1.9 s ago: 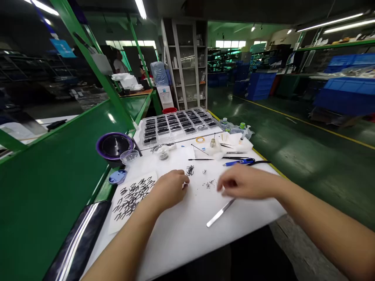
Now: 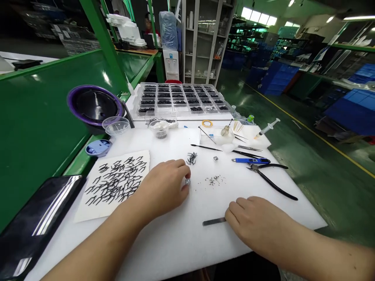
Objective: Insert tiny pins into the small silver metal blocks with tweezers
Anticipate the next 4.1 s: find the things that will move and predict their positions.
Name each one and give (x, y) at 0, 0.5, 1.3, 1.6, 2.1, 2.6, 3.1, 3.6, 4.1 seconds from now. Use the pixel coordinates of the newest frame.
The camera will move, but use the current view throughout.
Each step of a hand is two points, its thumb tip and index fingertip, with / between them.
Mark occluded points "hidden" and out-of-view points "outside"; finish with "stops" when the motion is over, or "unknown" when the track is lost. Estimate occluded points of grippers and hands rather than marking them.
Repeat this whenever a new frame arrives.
steel tweezers: (220, 220) (217, 158) (227, 170) (231, 170) (230, 171) (229, 170) (226, 170) (229, 169) (231, 171)
small silver metal block: (187, 181) (193, 198) (192, 182) (193, 181) (194, 181) (194, 182) (193, 182) (195, 178) (197, 180)
left hand: (185, 183)/(188, 184) (190, 201)/(194, 200) (187, 185)/(190, 182) (189, 185)/(194, 182) (192, 184)/(194, 182) (192, 184)/(194, 182) (191, 185)/(194, 184) (195, 181)/(198, 179) (198, 182)/(200, 182)
right hand: (245, 222)/(236, 228) (208, 165)/(208, 165) (215, 176)/(211, 176) (218, 176)/(212, 176) (218, 176)/(214, 177) (217, 176)/(213, 177) (216, 176)/(213, 177) (215, 177)/(211, 176) (209, 179)/(209, 178)

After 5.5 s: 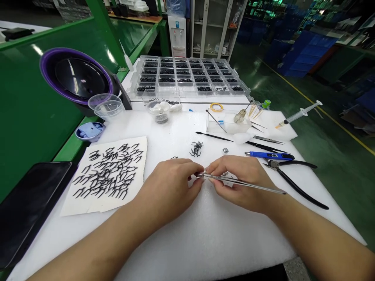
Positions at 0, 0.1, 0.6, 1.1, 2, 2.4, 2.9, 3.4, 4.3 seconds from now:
steel tweezers: (241, 183) (241, 184) (238, 193) (241, 169) (248, 171) (246, 172) (247, 171) (256, 169) (253, 170)
left hand: (200, 180)/(204, 178) (200, 179)/(205, 176) (205, 174)/(213, 170) (199, 173)/(201, 167) (199, 176)/(200, 171) (200, 177)/(199, 172) (201, 176)/(201, 172) (207, 179)/(207, 175) (210, 181)/(210, 181)
right hand: (215, 178)/(214, 181) (215, 179)/(214, 183) (213, 180)/(211, 185) (222, 177)/(219, 176) (233, 186)/(230, 186) (232, 185)/(228, 187) (229, 185)/(228, 188) (225, 178)/(225, 179) (219, 178)/(219, 179)

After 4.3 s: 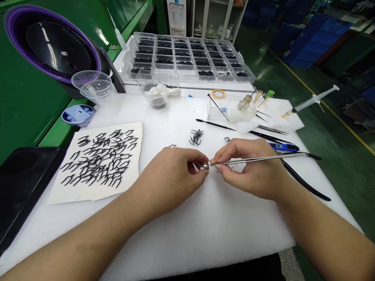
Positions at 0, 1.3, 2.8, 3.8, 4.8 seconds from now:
steel tweezers: (258, 159) (259, 166) (243, 163) (243, 160) (244, 160)
small silver metal block: (205, 166) (206, 164) (198, 159) stops
left hand: (210, 170)/(210, 170) (207, 166)/(214, 163) (203, 160)/(202, 158) (204, 161)/(203, 156) (205, 163)/(203, 161)
right hand: (220, 168)/(220, 168) (219, 169)/(221, 168) (222, 175)/(219, 177) (223, 170)/(220, 171) (222, 170)/(219, 171)

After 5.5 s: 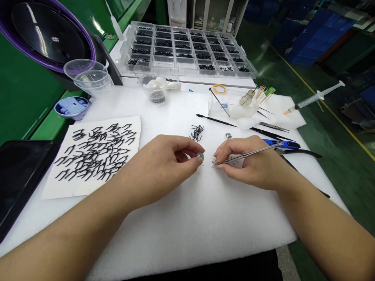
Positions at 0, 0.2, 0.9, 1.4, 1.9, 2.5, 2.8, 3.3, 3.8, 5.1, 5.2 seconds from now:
steel tweezers: (247, 155) (247, 155) (246, 154) (252, 153) (268, 156) (266, 159) (262, 165) (265, 181) (266, 148) (250, 151) (250, 151)
right hand: (223, 166)/(219, 166) (223, 165)/(221, 166) (222, 165)/(219, 165) (222, 165)/(221, 164) (219, 162)/(223, 161) (218, 165)/(219, 164) (217, 168)/(218, 165) (221, 170)/(216, 169) (230, 158)/(228, 156) (226, 165)/(222, 166) (226, 165)/(222, 166)

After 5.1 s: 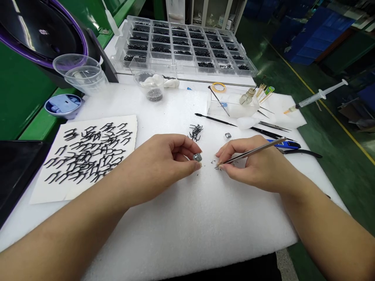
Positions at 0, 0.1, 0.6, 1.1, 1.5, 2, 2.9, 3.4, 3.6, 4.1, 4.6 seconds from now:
steel tweezers: (251, 152) (251, 152) (250, 152) (250, 151) (262, 151) (273, 164) (270, 168) (268, 170) (268, 177) (273, 186) (279, 182)
small silver metal block: (197, 157) (197, 158) (197, 158) (197, 158) (199, 159) (204, 163) stops
left hand: (204, 163)/(200, 157) (204, 162)/(200, 157) (204, 164)/(199, 159) (204, 163)/(201, 158) (206, 163)/(204, 156) (210, 168)/(207, 167) (207, 168)/(206, 166) (207, 169)/(206, 167) (205, 170)/(206, 166) (204, 164)/(209, 162) (206, 163)/(206, 165)
right hand: (225, 166)/(222, 167) (225, 166)/(221, 167) (226, 165)/(219, 165) (226, 165)/(220, 164) (224, 163)/(221, 162) (220, 170)/(220, 169) (217, 172)/(216, 170) (217, 174)/(217, 171) (218, 176)/(217, 175) (220, 176)/(216, 175) (221, 177)/(219, 175)

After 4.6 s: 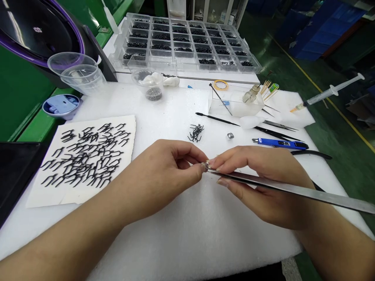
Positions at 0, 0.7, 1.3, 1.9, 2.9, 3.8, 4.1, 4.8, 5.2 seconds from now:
steel tweezers: (288, 190) (288, 190) (287, 189) (280, 195) hidden (250, 181) (240, 180) (256, 138) (263, 120)
small silver metal block: (205, 166) (206, 167) (206, 167) (206, 166) (202, 164) (208, 161) (206, 161) (204, 159) (197, 146)
small silver metal block: (230, 136) (230, 136) (230, 136) (230, 136) (230, 136) (215, 160) (211, 161) (233, 139) (234, 141)
left hand: (207, 166)/(207, 167) (209, 166)/(208, 168) (209, 168)/(208, 168) (207, 168)/(208, 168) (207, 161)/(205, 161) (214, 165)/(213, 164) (211, 164)/(215, 164) (210, 165)/(209, 160) (207, 151)/(201, 146)

